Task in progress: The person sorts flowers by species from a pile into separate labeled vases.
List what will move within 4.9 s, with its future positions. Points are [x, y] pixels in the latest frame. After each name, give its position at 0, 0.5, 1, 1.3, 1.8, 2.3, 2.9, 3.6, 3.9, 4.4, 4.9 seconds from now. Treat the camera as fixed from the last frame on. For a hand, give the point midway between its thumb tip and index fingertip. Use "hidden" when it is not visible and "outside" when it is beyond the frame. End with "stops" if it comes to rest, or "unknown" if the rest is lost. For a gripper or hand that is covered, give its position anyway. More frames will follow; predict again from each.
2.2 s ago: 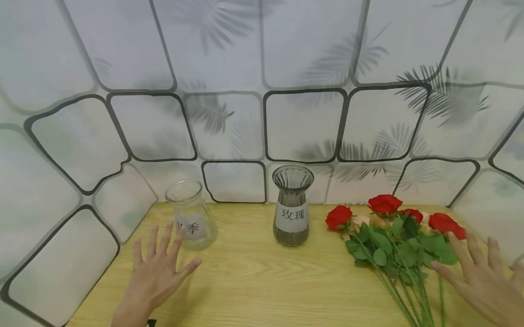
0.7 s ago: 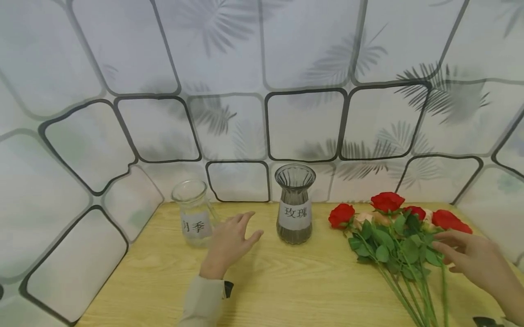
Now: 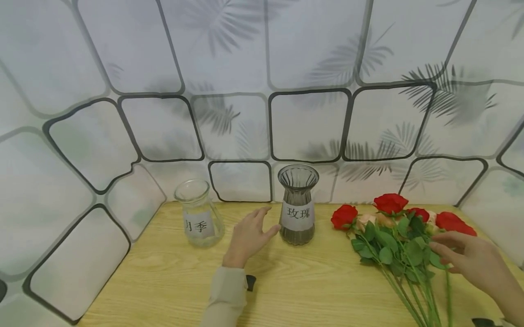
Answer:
red rose with leafy stem: [391, 204] [391, 204] [391, 204] [391, 204] [391, 204] [391, 204] [391, 204] [391, 204] [391, 204] [386, 206] [400, 196]
left hand: [275, 216] [285, 214] [290, 215] stops
right hand: [429, 240] [428, 240] [428, 243] [425, 244] [421, 250] [418, 255] [414, 257] [409, 267] [408, 268] [405, 264] [408, 252]

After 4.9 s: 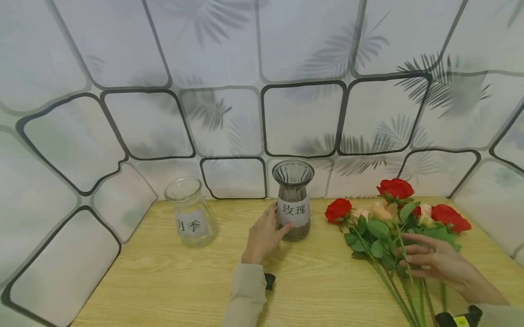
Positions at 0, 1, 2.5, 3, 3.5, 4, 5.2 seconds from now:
red rose with leafy stem: [395, 190] [434, 181] [469, 192] [466, 191] [466, 181] [465, 168] [446, 144]
right hand: [404, 245] [407, 229] [400, 209] [393, 199] [389, 184] [385, 172] [364, 159]

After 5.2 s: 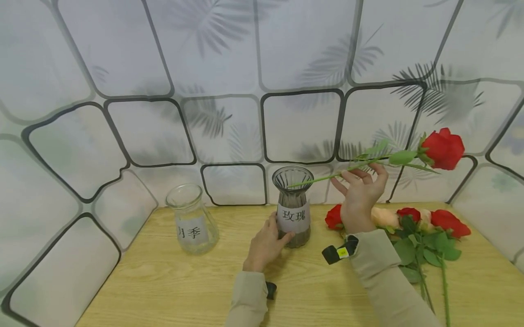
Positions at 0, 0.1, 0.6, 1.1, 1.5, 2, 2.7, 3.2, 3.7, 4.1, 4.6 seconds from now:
red rose with leafy stem: [442, 150] [439, 146] [434, 133] [409, 114] [383, 109] [372, 123] [350, 146] stops
right hand: [362, 165] [355, 164] [344, 160] [331, 157] [315, 166] [312, 172] [334, 187] [343, 196] [355, 203] [365, 212] [377, 230]

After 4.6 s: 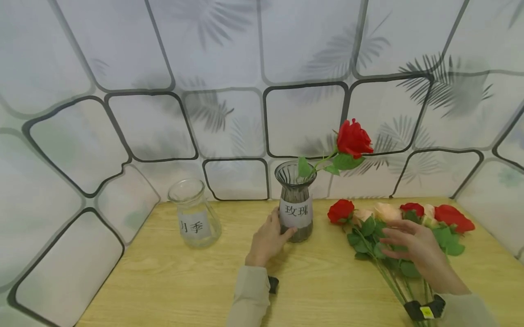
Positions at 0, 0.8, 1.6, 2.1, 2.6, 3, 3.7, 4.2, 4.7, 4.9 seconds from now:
red rose with leafy stem: [341, 212] [341, 212] [341, 212] [341, 212] [341, 214] [349, 200] [376, 189] [403, 186] [418, 186] [417, 184]
right hand: [380, 225] [387, 245] [384, 252] [382, 260] [381, 259] [378, 248] [373, 232] [377, 224] [379, 216] [377, 212]

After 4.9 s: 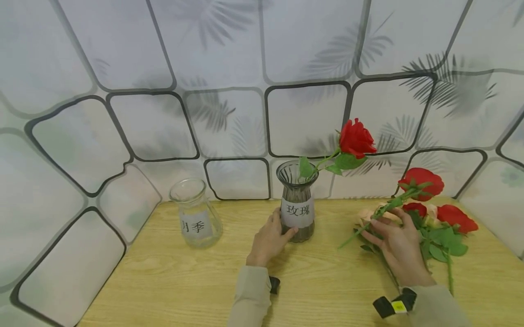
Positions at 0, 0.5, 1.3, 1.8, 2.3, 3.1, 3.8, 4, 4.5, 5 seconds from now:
red rose with leafy stem: [422, 184] [430, 179] [440, 171] [444, 165] [442, 161] [430, 137] [403, 117] [387, 110] [345, 105] [334, 107]
right hand: [380, 212] [378, 201] [374, 183] [372, 172] [376, 167] [356, 157] [330, 160] [325, 162] [314, 169] [309, 169]

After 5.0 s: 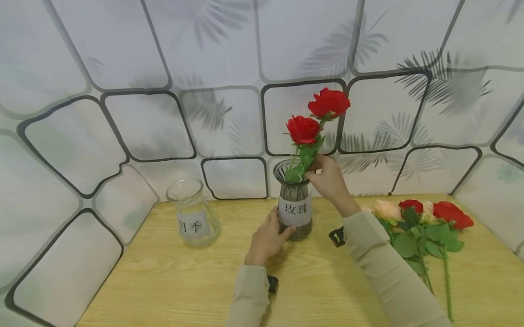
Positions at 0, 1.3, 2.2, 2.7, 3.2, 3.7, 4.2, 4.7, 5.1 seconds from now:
red rose with leafy stem: [329, 104] [349, 135] stops
right hand: [305, 167] [333, 174] [371, 194] [387, 201] [411, 209] [430, 219] [439, 228] [441, 235] [431, 245]

